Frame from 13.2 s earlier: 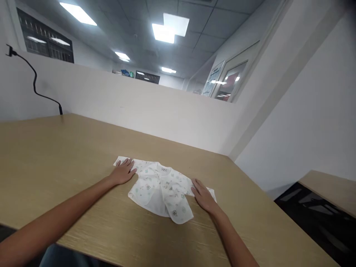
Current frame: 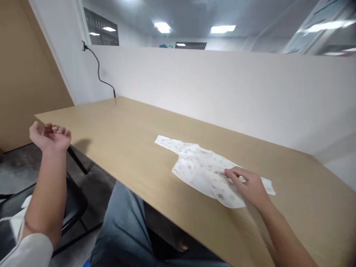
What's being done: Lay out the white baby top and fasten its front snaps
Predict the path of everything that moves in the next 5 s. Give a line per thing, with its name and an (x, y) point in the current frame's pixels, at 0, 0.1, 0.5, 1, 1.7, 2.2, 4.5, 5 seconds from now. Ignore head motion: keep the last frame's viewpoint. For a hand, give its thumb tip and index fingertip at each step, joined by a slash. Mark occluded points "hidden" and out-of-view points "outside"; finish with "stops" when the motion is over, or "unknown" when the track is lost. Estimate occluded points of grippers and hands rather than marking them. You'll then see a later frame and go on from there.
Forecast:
left hand: (43, 121)/(64, 125) (68, 109)/(85, 111) (179, 142)/(177, 139) (175, 146)/(173, 141) (179, 147)/(178, 146) (178, 150)/(177, 146) unknown
right hand: (226, 171)/(226, 177) (236, 170)/(232, 171) (240, 175)/(238, 169) (242, 172)/(243, 166) (199, 191)/(212, 203) (213, 169)/(211, 169) (208, 170)/(204, 167) (208, 170)/(204, 167)

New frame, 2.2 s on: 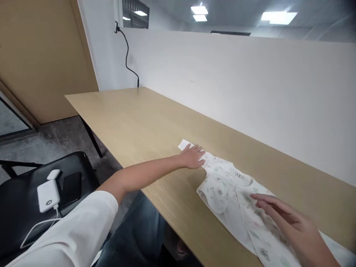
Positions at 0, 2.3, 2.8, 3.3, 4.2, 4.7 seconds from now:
right hand: (260, 202)/(253, 197) (247, 197)/(240, 191) (248, 197)/(242, 192) (248, 197)/(243, 187) (253, 183)/(251, 185) (255, 188)/(254, 188)

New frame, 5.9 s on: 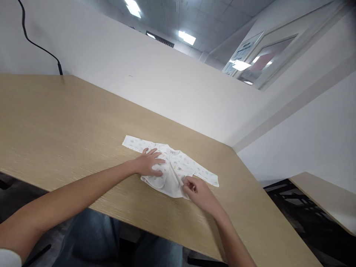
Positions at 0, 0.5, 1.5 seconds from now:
left hand: (163, 176)/(165, 163) (162, 162)/(163, 153) (152, 150)/(151, 145)
right hand: (186, 187)/(189, 191) (174, 171)/(173, 176) (168, 183)/(165, 184)

